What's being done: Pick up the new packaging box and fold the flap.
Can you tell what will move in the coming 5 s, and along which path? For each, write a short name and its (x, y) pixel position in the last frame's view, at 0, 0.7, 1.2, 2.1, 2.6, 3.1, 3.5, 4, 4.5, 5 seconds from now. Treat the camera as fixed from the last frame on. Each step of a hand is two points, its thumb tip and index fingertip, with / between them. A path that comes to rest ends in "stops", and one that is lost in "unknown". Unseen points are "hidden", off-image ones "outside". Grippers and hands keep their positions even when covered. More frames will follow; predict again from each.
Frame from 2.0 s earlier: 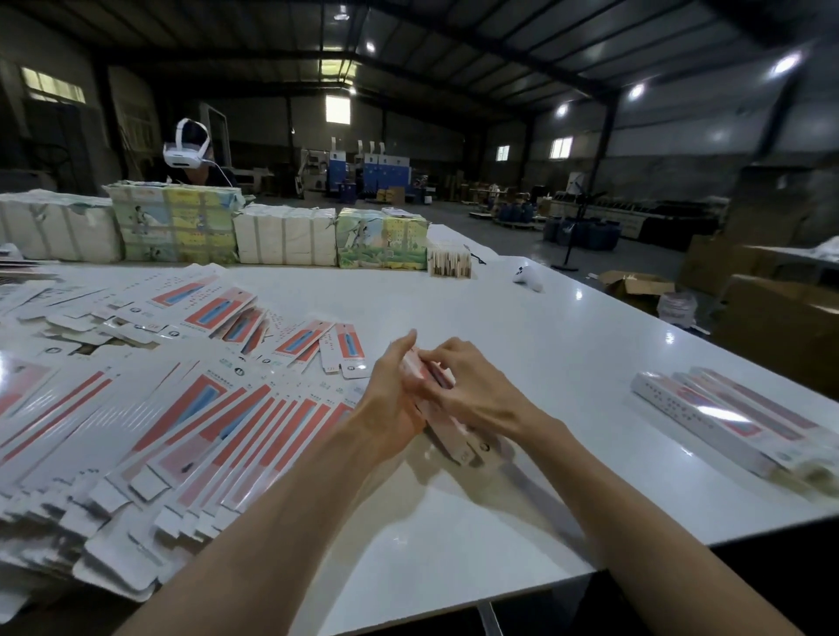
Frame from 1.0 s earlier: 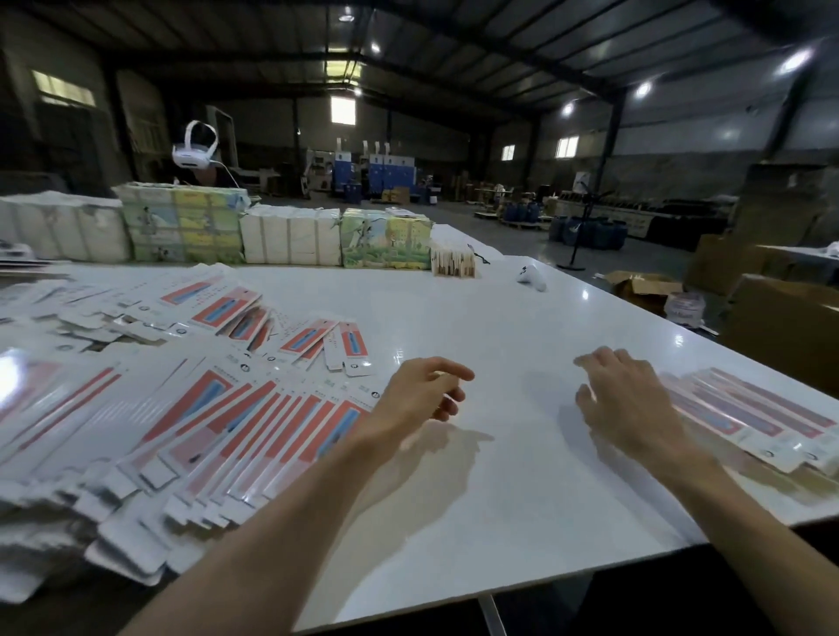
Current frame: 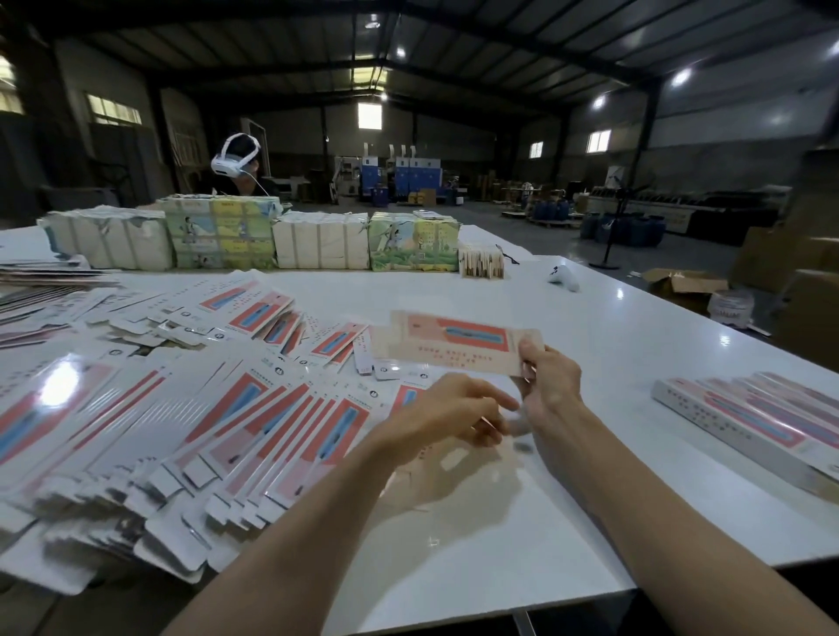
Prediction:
white and pink packaging box: (456, 344) (447, 382) (468, 405) (462, 391) (467, 402) (460, 412) stops
left hand: (495, 411)/(512, 407) (424, 328)/(461, 354) (453, 339)/(480, 378) (431, 334)/(439, 345) (478, 345)/(454, 319) (492, 393)/(450, 331) (502, 394)/(464, 338) (501, 403)/(466, 335) (499, 400)/(470, 329) (489, 385)/(442, 336)
right hand: (519, 344)/(516, 347) (490, 331)/(484, 324) (485, 335)/(478, 339) (473, 328)/(474, 316) (474, 332)/(468, 318) (481, 332)/(475, 328) (495, 346)/(484, 341) (489, 334)/(480, 336) (490, 339)/(473, 339) (469, 341)/(461, 332)

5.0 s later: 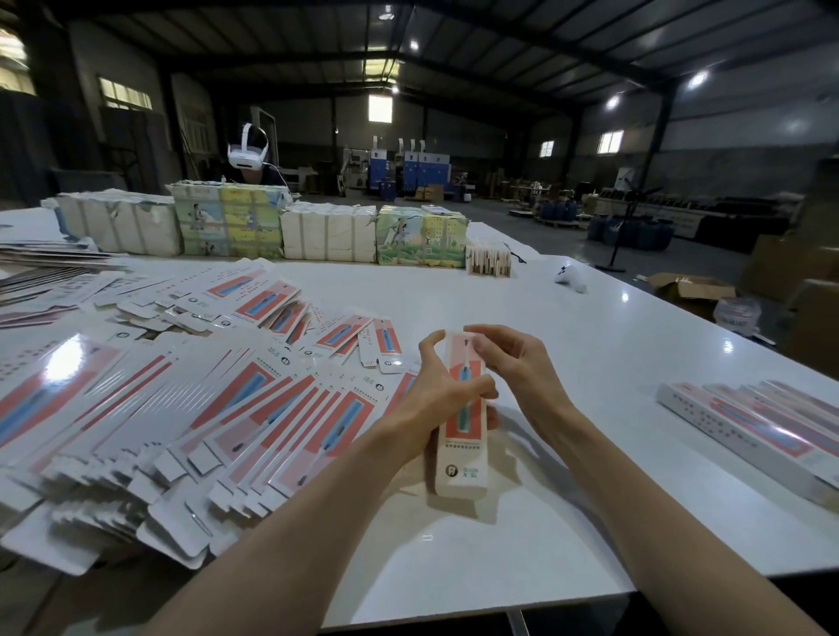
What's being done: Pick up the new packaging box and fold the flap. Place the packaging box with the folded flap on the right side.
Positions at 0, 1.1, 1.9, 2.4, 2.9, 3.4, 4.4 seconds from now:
white and pink packaging box: (463, 412) (697, 432) (718, 431) stops
white and pink packaging box: (400, 395) (400, 395) (431, 419) (428, 419) (461, 332) (444, 371) (467, 405)
left hand: (495, 383)/(450, 332) (488, 390)/(504, 388) (424, 343)/(448, 350) (423, 335)/(438, 347) (488, 362)/(471, 361) (420, 340)/(427, 343) (465, 341)/(490, 383)
right hand: (477, 338)/(468, 329) (668, 421)/(666, 395) (429, 368)/(439, 345) (440, 376)/(454, 352) (503, 357)/(499, 350) (462, 344)/(464, 362) (486, 328)/(470, 333)

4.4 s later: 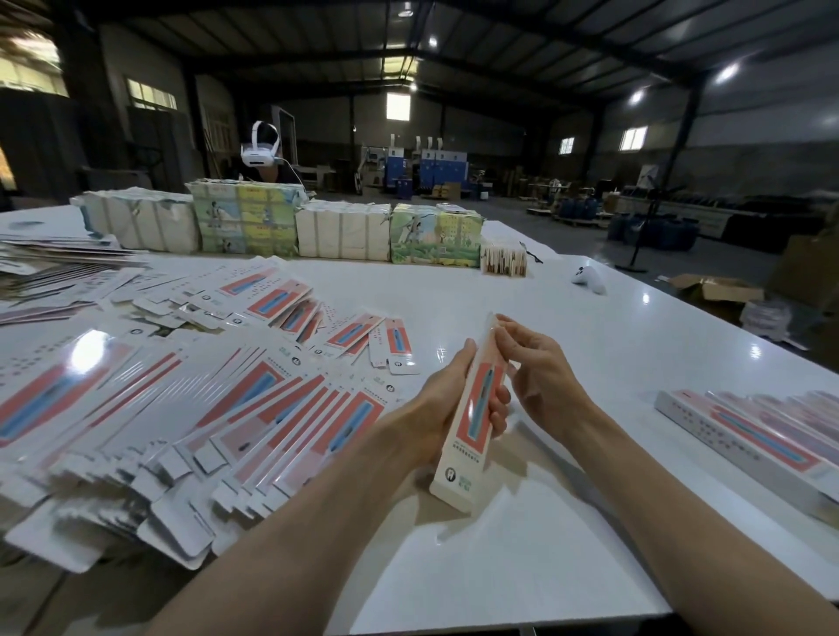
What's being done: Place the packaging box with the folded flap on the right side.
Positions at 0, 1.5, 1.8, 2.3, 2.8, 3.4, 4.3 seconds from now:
left hand: (475, 343)/(501, 387) (507, 380)/(455, 318) (510, 389)/(467, 329) (522, 402)/(484, 342) (523, 406)/(484, 337) (522, 408)/(487, 335) (515, 389)/(473, 353)
right hand: (497, 331)/(481, 336) (487, 341)/(482, 329) (488, 337)/(484, 342) (511, 344)/(491, 341) (506, 340)/(494, 342) (515, 345)/(493, 344) (494, 342)/(489, 337)

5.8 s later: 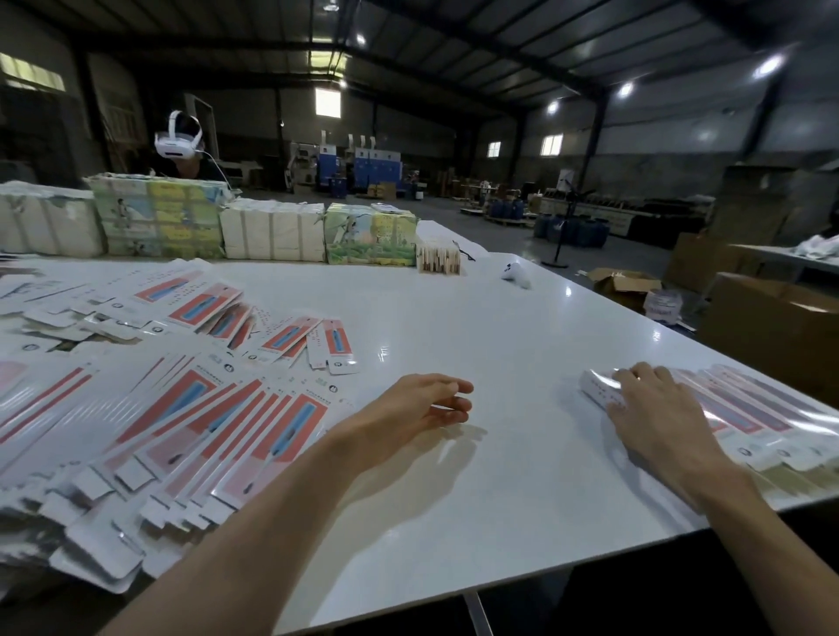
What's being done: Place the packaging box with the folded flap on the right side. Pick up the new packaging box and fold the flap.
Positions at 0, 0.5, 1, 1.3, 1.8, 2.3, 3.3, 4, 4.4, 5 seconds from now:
white and pink packaging box: (642, 417) (620, 418) stops
white and pink packaging box: (281, 441) (281, 441) (339, 380) (398, 345) (369, 353) (425, 409) (405, 394) (412, 402) (405, 409) (411, 415)
left hand: (455, 387)/(471, 393) (413, 324)/(415, 342) (446, 346)/(445, 359) (439, 350)/(414, 355) (365, 331)/(359, 341) (436, 380)/(431, 381) (402, 334)/(432, 363) (428, 335)/(397, 303) (443, 377)/(404, 320) (456, 390)/(422, 332)
right hand: (611, 402)/(614, 377) (371, 376)/(367, 383) (421, 367)/(416, 359) (457, 346)/(457, 342) (410, 371)/(395, 368) (440, 336)/(431, 323) (425, 337)/(426, 328) (431, 334)/(428, 323) (432, 334)/(425, 333) (452, 334)/(434, 338)

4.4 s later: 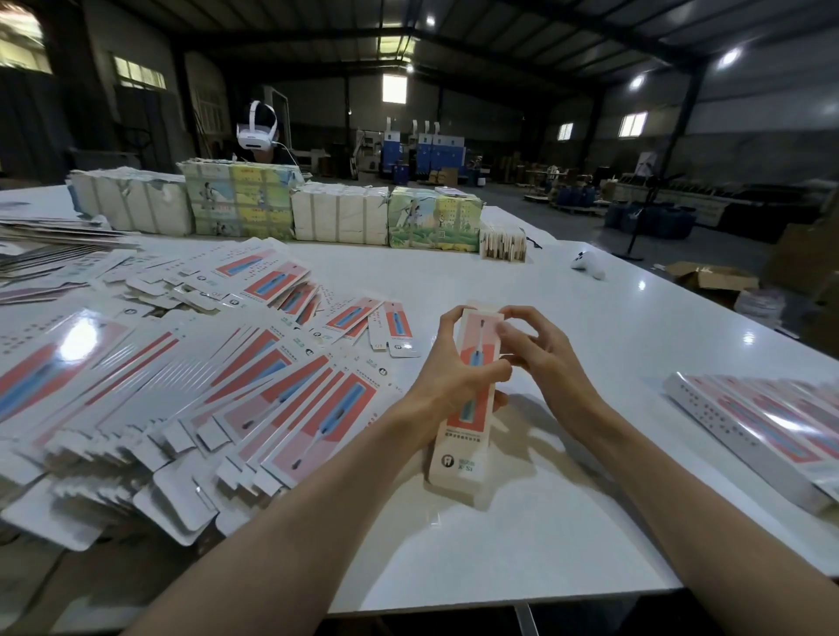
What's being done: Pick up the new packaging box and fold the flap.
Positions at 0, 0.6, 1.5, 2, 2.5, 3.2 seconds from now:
white and pink packaging box: (469, 397) (476, 405) (477, 407) (472, 402) (484, 400) (520, 361)
left hand: (511, 367)/(472, 305) (525, 382)/(490, 319) (524, 391)/(498, 312) (512, 373)/(476, 313) (517, 360)/(479, 338) (505, 336)/(508, 357)
right hand: (502, 320)/(493, 320) (522, 322)/(503, 325) (518, 328)/(501, 324) (495, 329)/(492, 321) (498, 328)/(492, 318) (512, 375)/(517, 341)

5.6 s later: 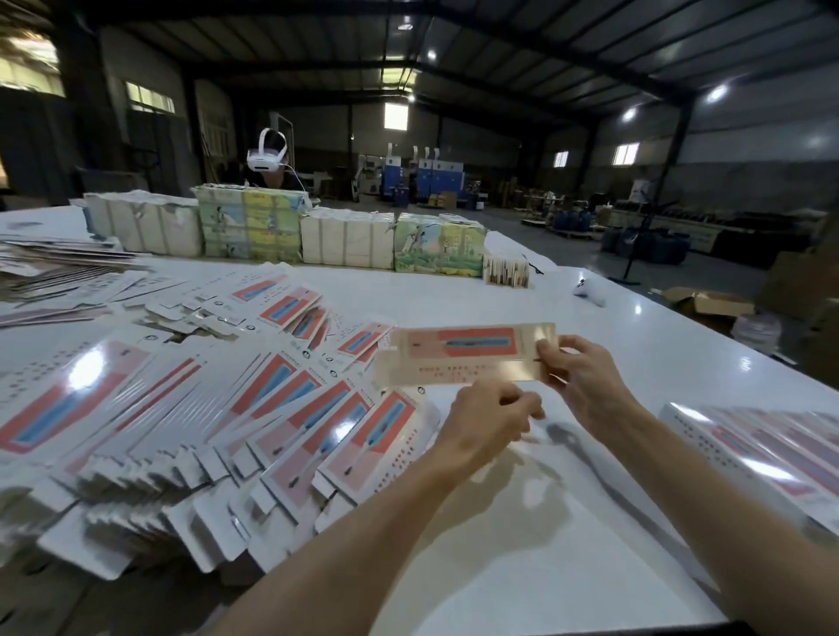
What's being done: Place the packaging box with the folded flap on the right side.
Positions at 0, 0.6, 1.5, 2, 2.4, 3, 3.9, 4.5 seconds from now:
white and pink packaging box: (465, 353) (465, 389) (488, 427) (472, 407) (488, 419) (493, 426) (490, 440) (493, 447)
left hand: (538, 397)/(538, 408) (463, 357)/(442, 355) (467, 354)/(489, 393) (461, 338)/(490, 369) (457, 343)/(458, 327) (534, 384)/(480, 332) (532, 416)/(498, 362) (535, 422)/(495, 348)
right hand: (535, 348)/(535, 349) (515, 400)/(502, 427) (496, 346)/(493, 357) (483, 344)/(486, 337) (500, 346)/(508, 339) (507, 348)/(499, 338) (524, 349)/(508, 359) (524, 356)/(511, 362)

